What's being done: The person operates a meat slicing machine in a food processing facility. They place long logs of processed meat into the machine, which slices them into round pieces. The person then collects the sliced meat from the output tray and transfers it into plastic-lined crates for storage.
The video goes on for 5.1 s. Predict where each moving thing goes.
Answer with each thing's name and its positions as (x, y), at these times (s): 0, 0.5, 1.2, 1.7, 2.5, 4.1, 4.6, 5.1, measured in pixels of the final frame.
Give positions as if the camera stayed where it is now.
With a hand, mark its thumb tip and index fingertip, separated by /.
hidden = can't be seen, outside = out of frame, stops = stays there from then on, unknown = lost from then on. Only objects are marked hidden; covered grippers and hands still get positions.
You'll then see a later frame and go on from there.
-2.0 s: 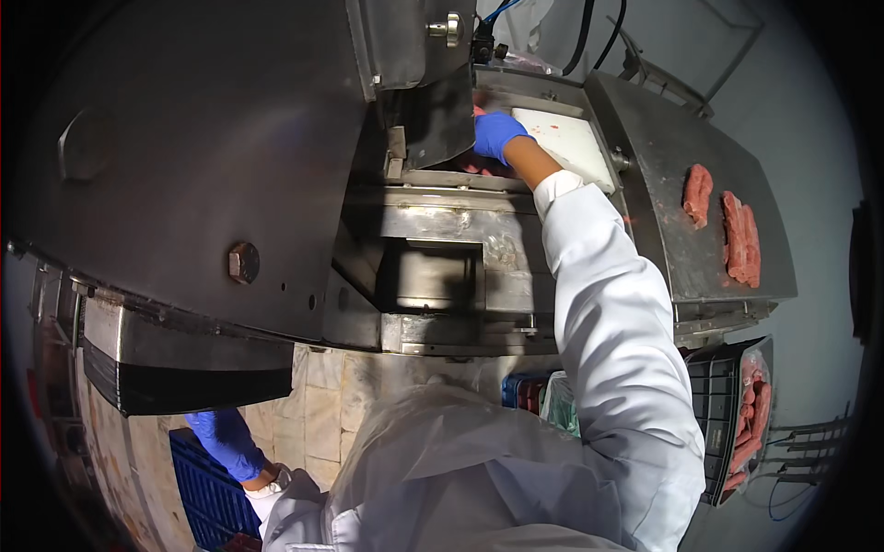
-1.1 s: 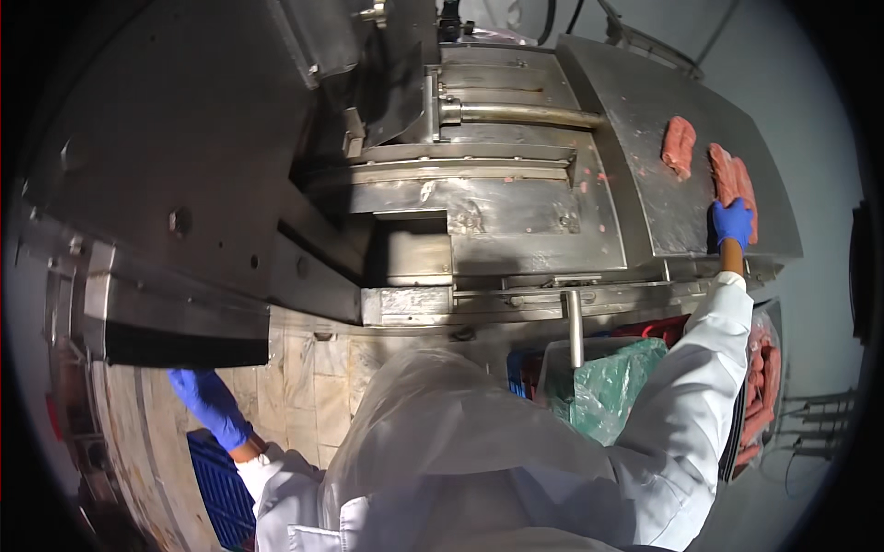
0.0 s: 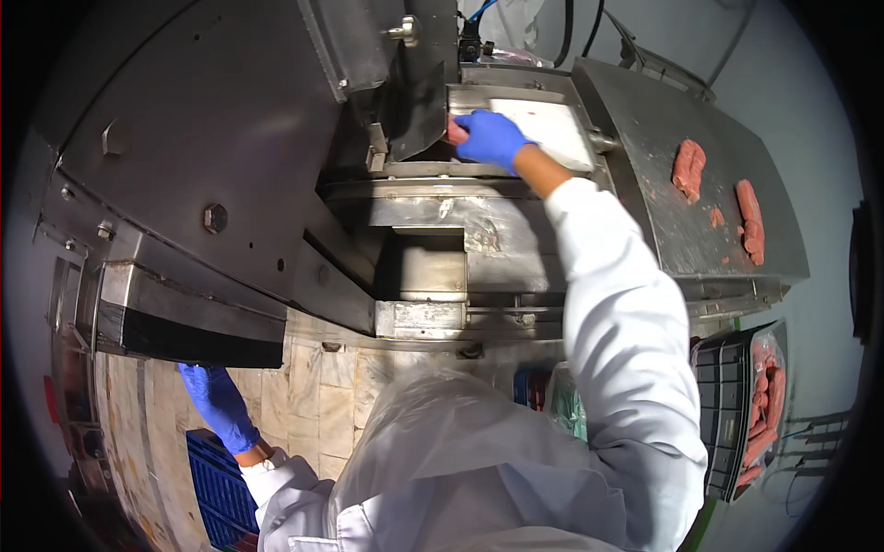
short pink meat log: (688, 168) (688, 168) (689, 163) (488, 114) hidden hidden hidden hidden
long pink meat log: (750, 221) (750, 221) (750, 221) (750, 221) (744, 202) hidden hidden hidden
left hand: (194, 369)/(181, 338) (192, 371)/(184, 343) (184, 357)/(180, 329) (193, 371)/(184, 341) (185, 363)/(177, 335) (202, 364)/(188, 335) (217, 333)/(201, 304) (206, 377)/(182, 343)
right hand: (462, 147)/(462, 135) (641, 108)/(650, 87) (670, 166)/(699, 162) (501, 139)/(499, 109) (734, 201)/(753, 187) (648, 188)/(652, 161) (578, 441)/(603, 432) (509, 437)/(532, 416)

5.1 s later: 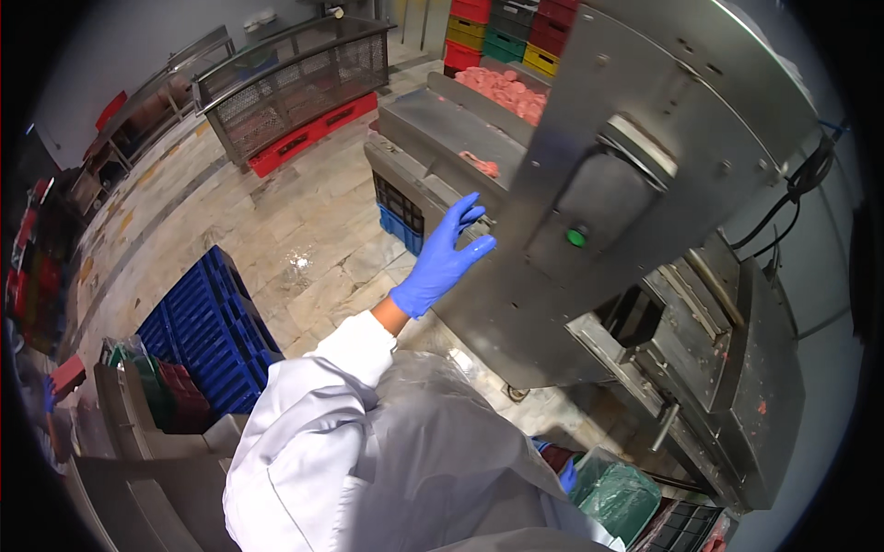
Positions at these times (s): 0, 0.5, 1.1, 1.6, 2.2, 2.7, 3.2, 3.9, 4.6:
clear plastic crate liner: hidden (423, 130) (423, 130) (423, 130) (423, 130) (423, 130) (415, 111) (447, 114) (436, 129)
left hand: (488, 240)/(472, 195) (251, 197)/(250, 188) (252, 136)/(253, 136) (303, 93)/(309, 94) (391, 81)/(397, 84) (433, 106)/(433, 115) (440, 99)/(441, 102) (494, 99)/(495, 105) (415, 139)/(427, 145)
right hand: (545, 470)/(572, 465) (418, 152)/(437, 119) (528, 106)/(556, 110) (355, 94)/(360, 94) (459, 91)/(470, 85) (371, 179)/(376, 190) (348, 160)/(348, 157) (440, 130)/(453, 132) (368, 151)/(357, 167)

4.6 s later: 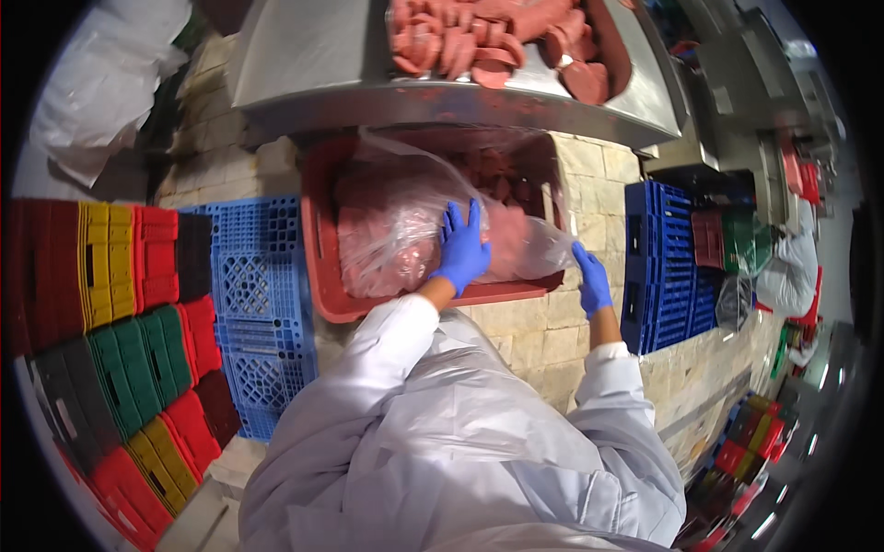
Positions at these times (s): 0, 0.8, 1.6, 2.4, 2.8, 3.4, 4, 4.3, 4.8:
red-brown crate of meat slices: (435, 221) (435, 221) (435, 221) (435, 221) (425, 214) (329, 311) hidden hidden hidden
clear plastic crate liner: (435, 221) (433, 221) (433, 219) (429, 219) (425, 220) (331, 314) hidden hidden hidden
left hand: (479, 234)/(473, 202) (410, 245)/(394, 219) (378, 137)/(354, 113) (387, 267)/(385, 242) (342, 229)/(334, 226) (254, 353)/(254, 344) unknown
right hand: (575, 246)/(582, 248) (535, 190)/(544, 206) (507, 151)/(518, 136) (509, 234)/(507, 212) (546, 191)/(545, 195) (446, 221)/(456, 232) unknown

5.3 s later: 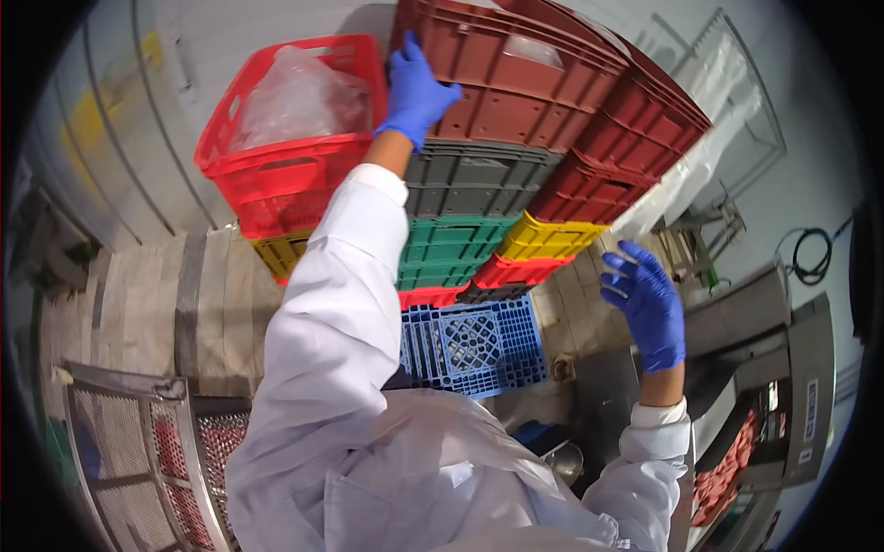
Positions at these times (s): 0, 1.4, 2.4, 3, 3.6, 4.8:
red-brown crate of meat slices: (508, 76) (523, 104) (523, 104) hidden hidden hidden
green crate with plastic liner: hidden hidden (737, 469) (737, 469) (737, 469) (722, 507)
left hand: (462, 86)/(404, 32) (392, 151)/(381, 133) outside outside (720, 495)/(732, 483) (711, 513)/(715, 512)
right hand: (641, 266)/(624, 243) (537, 464)/(535, 458) outside outside outside outside

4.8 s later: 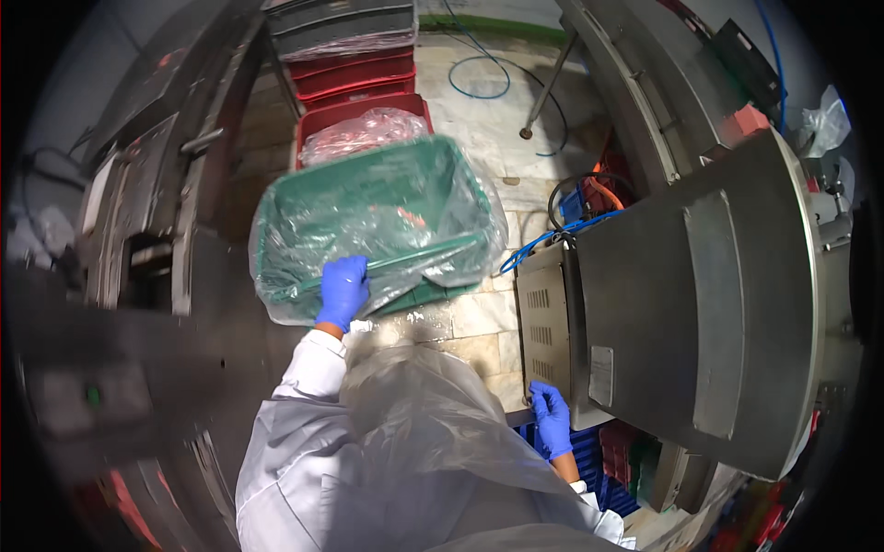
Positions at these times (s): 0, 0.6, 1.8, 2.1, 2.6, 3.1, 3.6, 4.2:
green crate with plastic liner: (376, 228) (401, 495) (275, 546) (252, 525) (230, 508) (230, 499) (228, 499) (192, 541)
left hand: (367, 278)/(365, 268) (417, 510)/(412, 502) outside outside (233, 544)/(235, 541) (232, 542)/(235, 541) (229, 541)/(232, 540) outside/(128, 548)
right hand: (534, 396)/(533, 386) (534, 389)/(534, 377) (323, 547)/(320, 541) (302, 541)/(302, 539) (276, 532)/(275, 531) (283, 530)/(283, 529) (277, 526)/(277, 526) outside

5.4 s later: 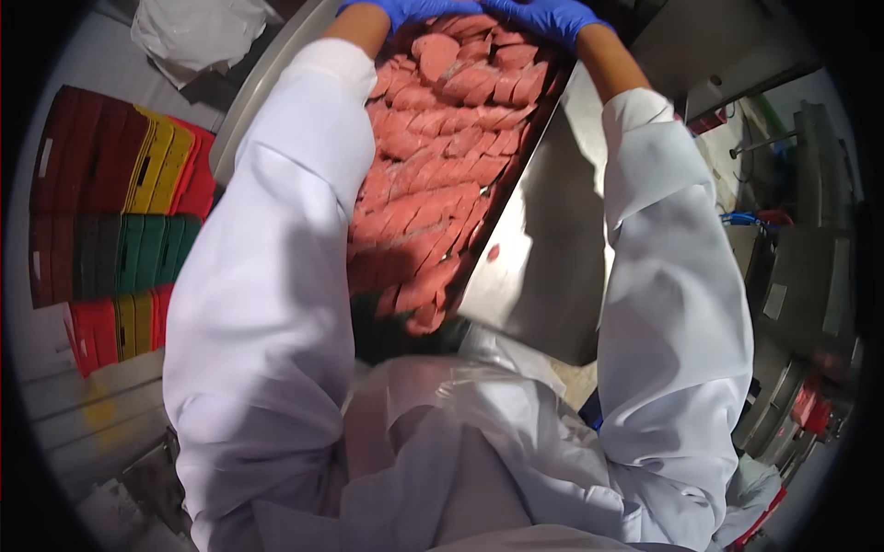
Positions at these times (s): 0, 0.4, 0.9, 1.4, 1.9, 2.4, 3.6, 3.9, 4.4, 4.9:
green crate with plastic liner: (387, 338) (387, 338) (387, 338) (387, 338) (387, 338) (397, 254) (380, 206) stops
pile of pink meat slices: (442, 159) (457, 160) (469, 116) (441, 133) (380, 258) (411, 286) stops
left hand: (466, 14)/outside (480, 18)/(487, 3) (504, 9)/outside (429, 61)/(433, 14) (336, 200)/(341, 127) (388, 352)/(401, 334) (383, 92)/(364, 55) (386, 90)/(363, 57) (379, 90)/(353, 59) (375, 87)/(344, 62)
right hand: (503, 5)/outside outside (525, 38)/(521, 7) (424, 39)/(475, 15) (356, 210)/(380, 125) (381, 185)/(395, 125) outside outside outside outside

